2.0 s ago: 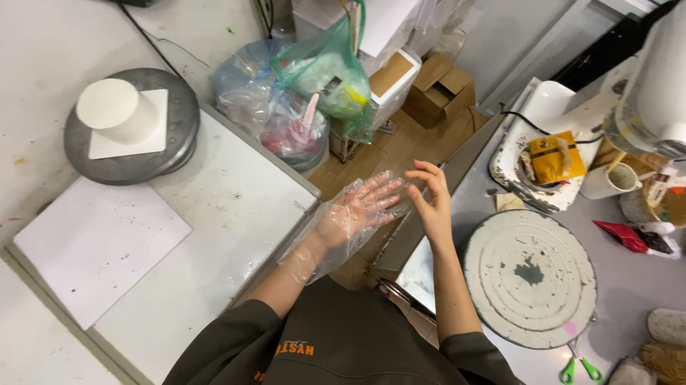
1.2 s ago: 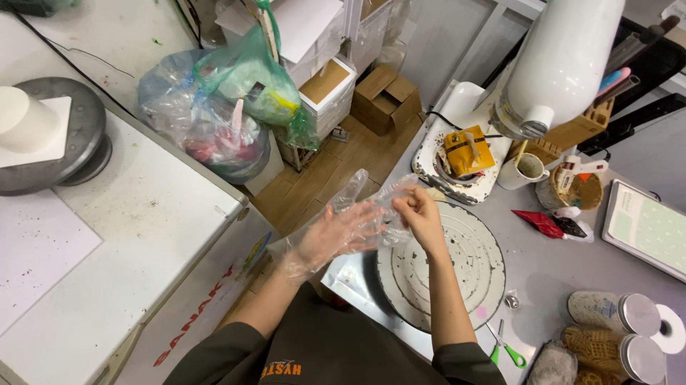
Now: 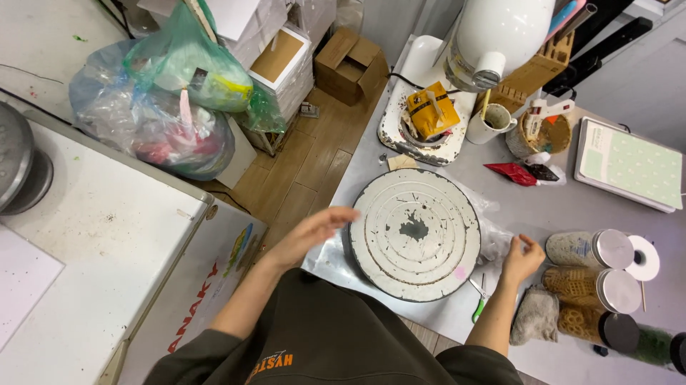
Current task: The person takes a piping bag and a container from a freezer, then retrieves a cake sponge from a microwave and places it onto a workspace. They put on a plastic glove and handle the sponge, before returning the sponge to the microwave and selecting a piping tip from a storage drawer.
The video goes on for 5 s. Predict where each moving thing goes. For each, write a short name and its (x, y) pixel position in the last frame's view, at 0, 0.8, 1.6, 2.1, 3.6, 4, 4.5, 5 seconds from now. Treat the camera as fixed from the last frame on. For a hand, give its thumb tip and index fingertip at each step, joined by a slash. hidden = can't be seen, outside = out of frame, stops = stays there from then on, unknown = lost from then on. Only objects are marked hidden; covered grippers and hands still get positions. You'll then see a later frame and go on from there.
red piping bag: (517, 173) (517, 173) (517, 173) (517, 173) (254, 230) (161, 381) outside outside
black piping bag: (541, 171) (541, 171) (501, 151) (350, 167) (248, 269) outside outside hidden
left hand: (338, 227)/(360, 212) (366, 276)/(376, 252) (405, 210)/(408, 189) (361, 172)/(360, 160) (244, 264)/(240, 244) outside outside outside
right hand: (516, 234)/(522, 234) (499, 163)/(504, 158) (524, 154)/(520, 147) (488, 143)/(489, 135) (291, 243)/(274, 229) (255, 307)/(245, 308) outside outside

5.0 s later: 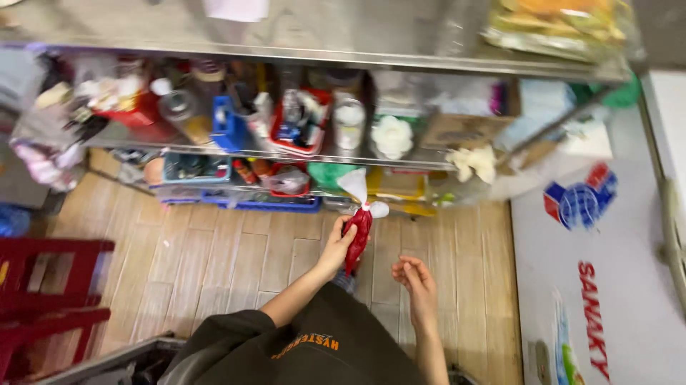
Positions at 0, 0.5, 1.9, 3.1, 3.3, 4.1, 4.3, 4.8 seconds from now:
red piping bag: (360, 227) (203, 184) hidden hidden hidden hidden hidden hidden
left hand: (354, 227)/(356, 223) (258, 191)/(251, 185) (274, 238)/(284, 234) (518, 374)/(520, 377) outside outside outside outside
right hand: (409, 266)/(402, 259) (349, 234)/(347, 229) (269, 237)/(272, 233) outside outside outside outside outside

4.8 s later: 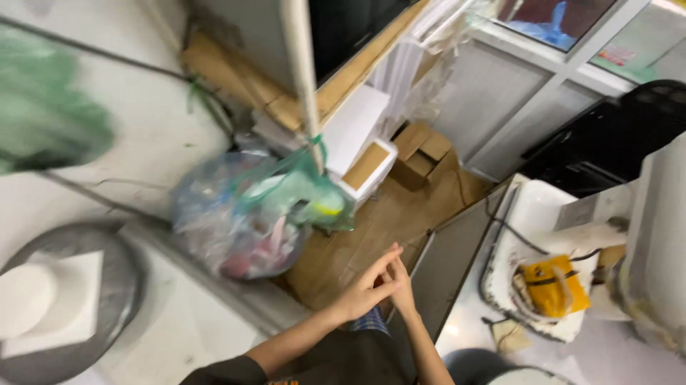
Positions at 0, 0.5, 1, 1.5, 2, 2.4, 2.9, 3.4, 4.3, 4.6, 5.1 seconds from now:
microwave door: (354, 27) (354, 27) (354, 27) outside (370, 44) outside outside outside outside (374, 82) (321, 59)
round sponge cake on plastic wrap: hidden hidden hidden hidden outside outside outside outside (433, 115) (447, 153) (426, 156)
left hand: (392, 281)/(394, 248) (437, 124)/(436, 108) outside outside (437, 79)/(416, 96) (486, 64)/(492, 83) (398, 17)/(378, 18) (366, 30)/(350, 18) (421, 126)/(397, 128) (445, 169)/(419, 176) (419, 162)/(395, 165)
right hand: (381, 268)/(389, 249) (462, 138)/(458, 133) outside (396, 3)/outside (375, 31)/(367, 23) outside outside (450, 7)/(455, 0) (395, 68)/(404, 121) (372, 108)/(379, 169) (363, 90)/(361, 104)

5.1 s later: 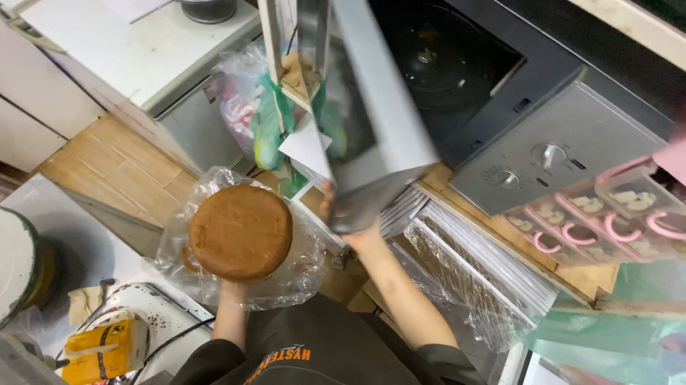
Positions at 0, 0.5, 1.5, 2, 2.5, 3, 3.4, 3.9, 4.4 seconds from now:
microwave door: (364, 112) (422, 63) (422, 63) (422, 63) hidden hidden hidden hidden hidden
round sponge cake on plastic wrap: (241, 232) (268, 227) (235, 220) (118, 125) (117, 97) (117, 80) (94, 9) (182, 31) (197, 34)
white square sheet: (137, 7) (137, 7) (137, 7) (137, 7) (137, 7) (137, 7) (137, 7) (137, 7) outside
left hand: (228, 217)/(242, 199) (257, 210)/(273, 195) (210, 205)/(230, 187) (73, 107)/(99, 91) unknown
right hand: (365, 187)/(342, 182) (399, 165)/(395, 141) (392, 165)/(386, 154) (212, 63)/(199, 48) outside (139, 40)/(131, 54) outside outside/(186, 16) (133, 37)/(163, 42)

